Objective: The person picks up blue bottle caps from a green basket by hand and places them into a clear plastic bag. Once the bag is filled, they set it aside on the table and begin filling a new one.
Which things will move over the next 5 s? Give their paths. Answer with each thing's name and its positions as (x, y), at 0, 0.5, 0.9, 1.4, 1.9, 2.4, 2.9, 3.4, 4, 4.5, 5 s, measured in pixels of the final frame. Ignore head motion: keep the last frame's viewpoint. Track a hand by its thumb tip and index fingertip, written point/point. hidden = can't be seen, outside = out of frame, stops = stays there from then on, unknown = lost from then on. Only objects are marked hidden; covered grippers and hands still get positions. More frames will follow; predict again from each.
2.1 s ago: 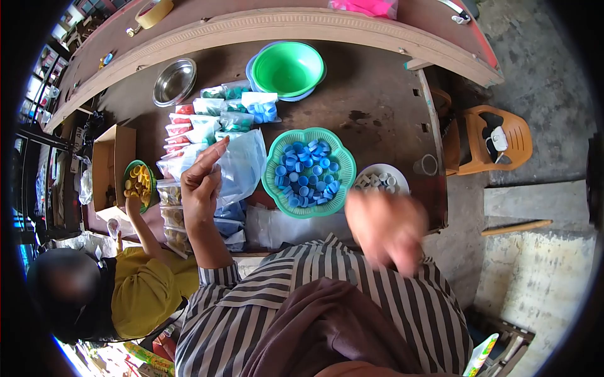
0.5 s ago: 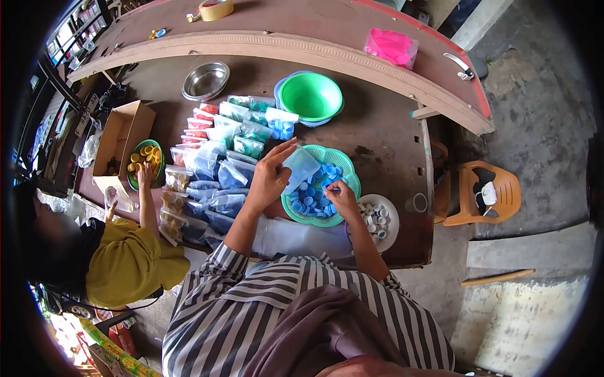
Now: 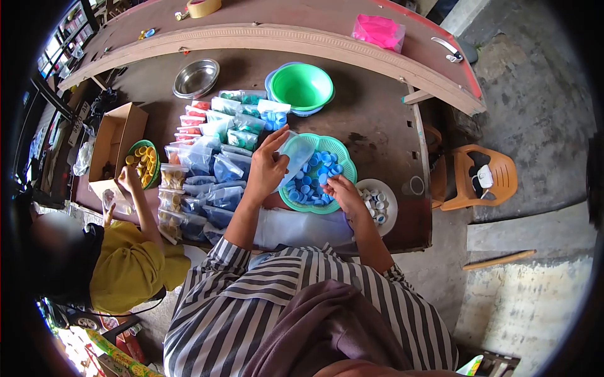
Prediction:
clear plastic bag: (293, 156) (299, 166) (300, 168) (290, 163) (268, 174) (267, 186) (264, 162) (300, 146) (316, 166) (312, 164) (315, 153)
blue bottle cap: (324, 179) (326, 183) (338, 154) hidden hidden hidden hidden hidden hidden hidden hidden
blue bottle cap: hidden hidden hidden hidden hidden hidden hidden (336, 148) (325, 156) hidden hidden
blue bottle cap: hidden hidden hidden hidden hidden hidden hidden hidden hidden (331, 147) (334, 132)
left hand: (283, 158)/(287, 133) (291, 159)/(293, 136) (294, 160)/(296, 138) (277, 160)/(293, 134) (222, 176)/(238, 136) (216, 194)/(219, 155) (255, 169)/(262, 138) (284, 154)/(299, 124) (301, 170)/(312, 148) (298, 169)/(308, 147) (303, 157)/(311, 138)
right hand: (328, 178)/(328, 180) (325, 187)/(326, 176) (333, 162)/(344, 153) (309, 179)/(310, 153) (312, 192)/(306, 175) (317, 200)/(311, 181) (333, 165)/(329, 158) (340, 152)/(339, 151) (328, 169)/(328, 161) (333, 151)/(330, 145) (334, 142)/(339, 128)

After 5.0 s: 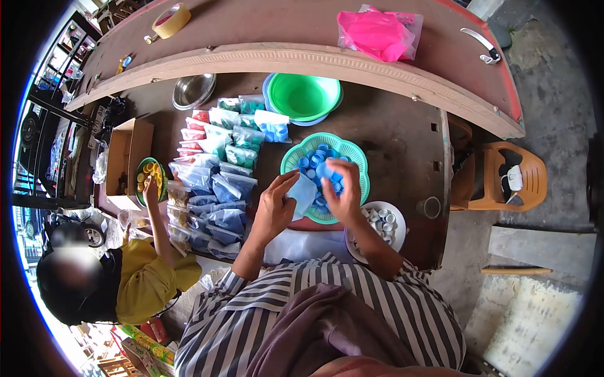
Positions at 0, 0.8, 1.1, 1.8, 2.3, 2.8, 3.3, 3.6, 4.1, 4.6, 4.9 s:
clear plastic bag: (301, 195) (295, 201) (295, 205) (294, 197) (293, 198) (288, 205) (287, 209) (286, 208) (288, 217) (276, 238) (278, 231)
blue bottle cap: hidden (318, 162) (302, 184) hidden hidden hidden hidden hidden hidden hidden hidden
blue bottle cap: hidden hidden hidden hidden (334, 162) (319, 164) hidden hidden hidden hidden hidden
left hand: (287, 200)/(297, 177) (281, 206)/(292, 182) (279, 208)/(289, 184) (279, 201)/(289, 176) (278, 202)/(289, 177) (276, 210)/(284, 186) (273, 213)/(281, 189) (274, 212)/(282, 188) (276, 215)/(286, 192) (262, 240)/(263, 212) (265, 246)/(253, 215)
right hand: (323, 180)/(329, 166) (317, 171)/(325, 168) (310, 191)/(312, 182) (314, 163)/(320, 155) (333, 159)/(337, 154) (319, 171)/(323, 158) (334, 165)/(333, 159) (327, 169)/(326, 161) (296, 219)/(293, 207) (308, 246)/(309, 223) (292, 251)/(296, 223)

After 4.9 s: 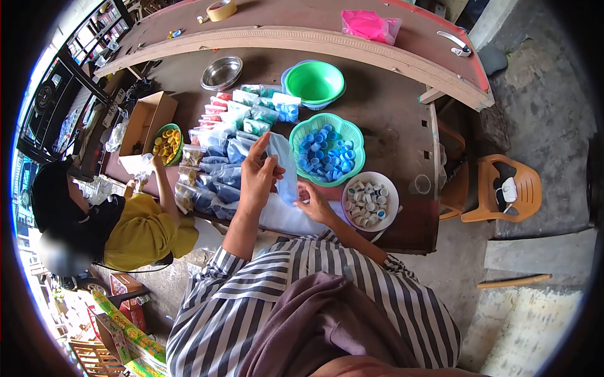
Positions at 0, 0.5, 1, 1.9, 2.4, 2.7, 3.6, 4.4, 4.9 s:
clear plastic bag: (284, 170) (289, 164) (282, 156) (298, 146) (303, 148) (311, 142) (326, 170) (322, 173) (313, 169)
blue bottle cap: hidden hidden hidden (335, 148) (340, 186) (335, 193) (361, 196) (361, 193) (360, 190)
left hand: (274, 157)/(269, 135) (284, 154)/(277, 131) (276, 152)/(278, 129) (296, 143)/(297, 128) (309, 183)/(310, 170) (313, 154)/(308, 141) (319, 175)/(324, 161) (314, 180)/(320, 164) (304, 172)/(307, 150)
right hand: (292, 206)/(298, 181) (288, 201)/(300, 171) (312, 167)/(315, 159) (337, 151)/(334, 142) (345, 188)/(342, 179) (340, 193)/(335, 186) (357, 199)/(359, 192) (355, 196)/(357, 190) (355, 195)/(356, 187)

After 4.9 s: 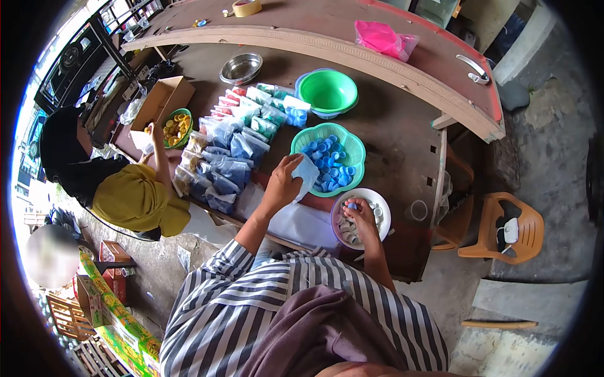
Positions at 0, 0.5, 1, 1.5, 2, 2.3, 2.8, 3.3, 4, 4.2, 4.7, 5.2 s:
clear plastic bag: (304, 175) (288, 171) (268, 160) (267, 147) (268, 138) (271, 134) (269, 136) (265, 143) (274, 142) (282, 143) (292, 133) (287, 151)
blue bottle cap: (352, 205) (344, 201) (322, 172) (327, 169) hidden hidden hidden hidden hidden hidden hidden hidden
blue bottle cap: hidden hidden hidden hidden hidden hidden (330, 153) (328, 153) (315, 137) (316, 138) (319, 139) (322, 140)
left hand: (295, 177)/(302, 156) (279, 171)/(285, 149) (260, 155)/(268, 132) (258, 148)/(270, 125) (257, 144)/(271, 122) (259, 142)/(273, 120) (259, 140)/(271, 120) (255, 148)/(265, 127) (265, 143)/(276, 120) (263, 132)/(274, 110) (260, 125)/(275, 96) (277, 153)/(290, 134)
right hand: (345, 209)/(349, 202) (339, 203)/(342, 196) (326, 168)/(323, 165) (328, 166)/(328, 162) (324, 154)/(322, 147) (329, 152)/(327, 147) (329, 156)/(330, 146) (327, 154)/(326, 146) (315, 136)/(313, 132) (294, 164)/(301, 159) (287, 167)/(294, 158) (309, 145)/(313, 132)

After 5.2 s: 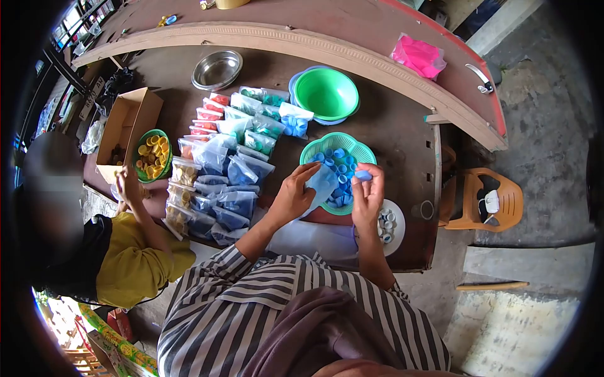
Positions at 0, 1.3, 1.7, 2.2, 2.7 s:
clear plastic bag: (320, 187) (311, 172) (315, 174) (305, 177) (302, 173)
blue bottle cap: hidden (347, 166) (356, 157) hidden hidden
left hand: (307, 190)/(320, 166) (297, 174)/(308, 148) (307, 174)/(317, 149) (297, 176)/(306, 149) (289, 174)/(297, 148)
right hand: (348, 181)/(352, 166) (340, 167)/(345, 161) (352, 164)/(357, 150) (343, 161)/(344, 152) (329, 168)/(327, 159)

